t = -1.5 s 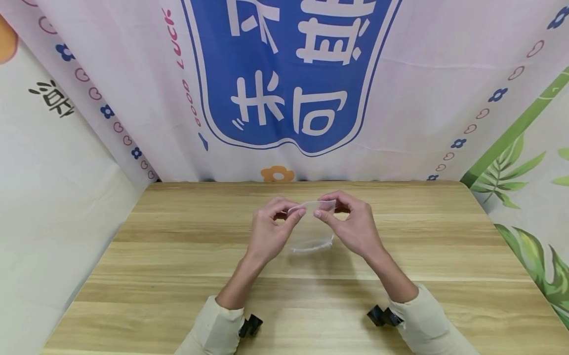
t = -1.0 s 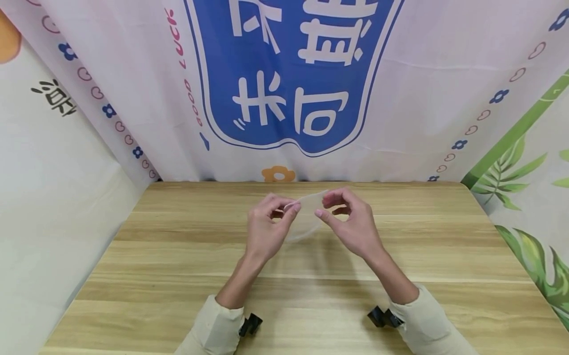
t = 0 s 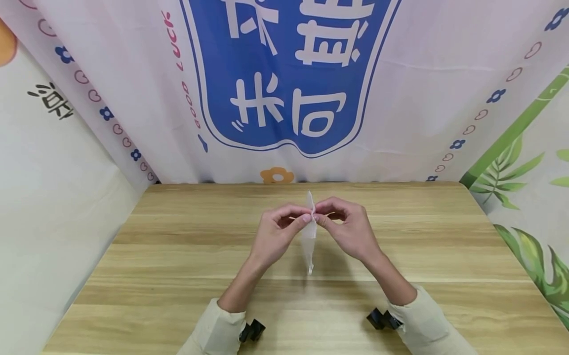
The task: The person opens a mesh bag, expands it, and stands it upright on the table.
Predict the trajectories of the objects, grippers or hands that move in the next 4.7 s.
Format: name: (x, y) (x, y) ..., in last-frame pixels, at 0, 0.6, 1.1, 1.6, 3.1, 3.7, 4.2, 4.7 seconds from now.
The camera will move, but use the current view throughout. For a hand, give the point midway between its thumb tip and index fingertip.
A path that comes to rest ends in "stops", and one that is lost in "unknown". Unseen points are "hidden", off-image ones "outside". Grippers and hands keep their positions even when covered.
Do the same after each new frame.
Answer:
left hand: (303, 216) (298, 214) (293, 212) (302, 216) (300, 216) (292, 214) (299, 215) (299, 217)

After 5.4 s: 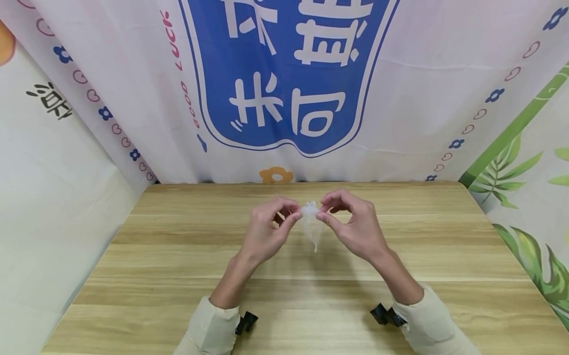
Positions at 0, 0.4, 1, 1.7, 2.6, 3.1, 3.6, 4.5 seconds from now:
translucent white mesh drawstring bag: (312, 224) (312, 237) (307, 233) (307, 240) (313, 212) (308, 218) (309, 223) (306, 217)

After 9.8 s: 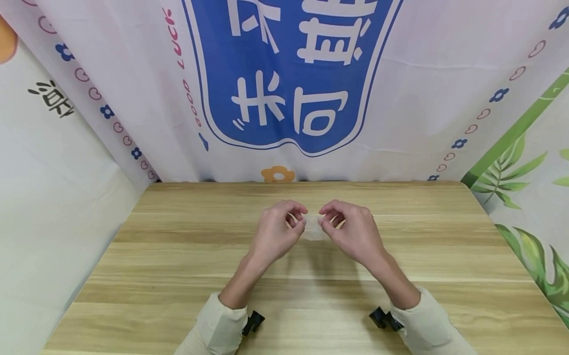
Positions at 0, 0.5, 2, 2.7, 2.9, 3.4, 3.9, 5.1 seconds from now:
translucent white mesh drawstring bag: (313, 226) (312, 232) (309, 224) (309, 232) (309, 235) (309, 232) (307, 230) (315, 213)

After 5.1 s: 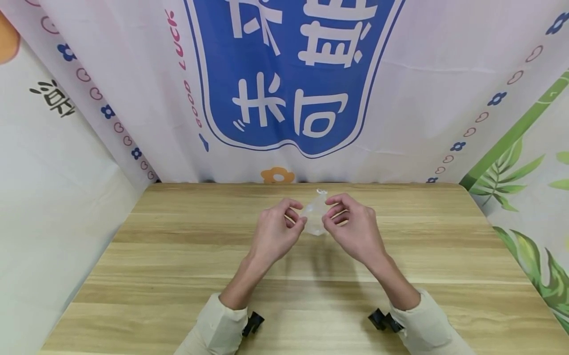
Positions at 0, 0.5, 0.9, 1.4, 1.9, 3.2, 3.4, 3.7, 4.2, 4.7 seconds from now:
translucent white mesh drawstring bag: (315, 214) (309, 208) (309, 201) (308, 203) (311, 203) (313, 202) (313, 203) (308, 205) (303, 206) (309, 198)
left hand: (297, 214) (293, 208) (290, 204) (291, 205) (296, 208) (296, 205) (295, 207) stops
right hand: (317, 211) (308, 213) (308, 211) (305, 214) (313, 212) (317, 207) (316, 209) (311, 212) (310, 210) (318, 206)

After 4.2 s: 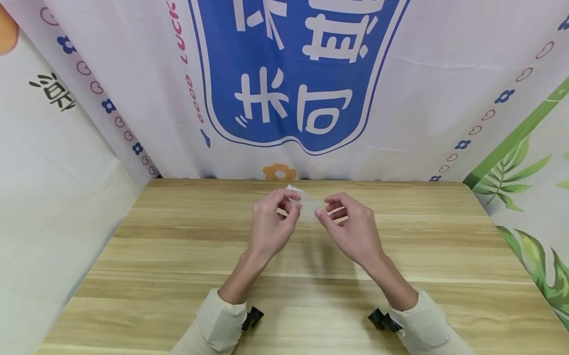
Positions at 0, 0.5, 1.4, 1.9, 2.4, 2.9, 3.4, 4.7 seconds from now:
translucent white mesh drawstring bag: (306, 204) (311, 196) (318, 186) (321, 185) (318, 189) (317, 197) (319, 205) (315, 204)
left hand: (291, 203) (294, 204) (291, 201) (299, 206) (289, 197) (291, 202) (293, 208) (294, 214)
right hand: (312, 208) (320, 204) (327, 197) (329, 201) (332, 198) (328, 203) (327, 208) (325, 217)

